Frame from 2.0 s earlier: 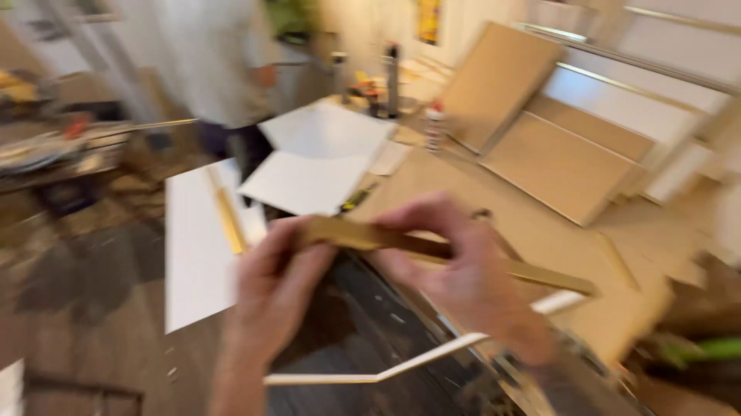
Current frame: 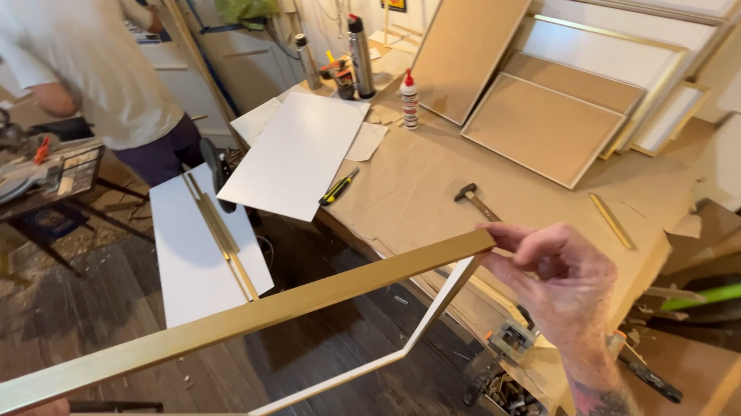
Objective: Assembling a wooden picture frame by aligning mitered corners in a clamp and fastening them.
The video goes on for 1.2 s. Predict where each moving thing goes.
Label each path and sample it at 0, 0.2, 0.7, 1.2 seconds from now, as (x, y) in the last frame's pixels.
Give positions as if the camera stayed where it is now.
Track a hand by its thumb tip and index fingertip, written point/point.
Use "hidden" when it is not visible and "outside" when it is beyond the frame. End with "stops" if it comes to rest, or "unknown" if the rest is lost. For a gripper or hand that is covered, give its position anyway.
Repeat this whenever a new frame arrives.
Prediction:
gold wooden picture frame: (289, 305) (260, 303) (255, 331) (246, 331)
left hand: (10, 354)/(4, 363) (148, 359)/(129, 363) (272, 333)/(250, 331) (256, 335)/(243, 320)
right hand: (486, 264)/(513, 261) (475, 250)/(497, 217) (373, 278)/(354, 304) (252, 340)/(265, 333)

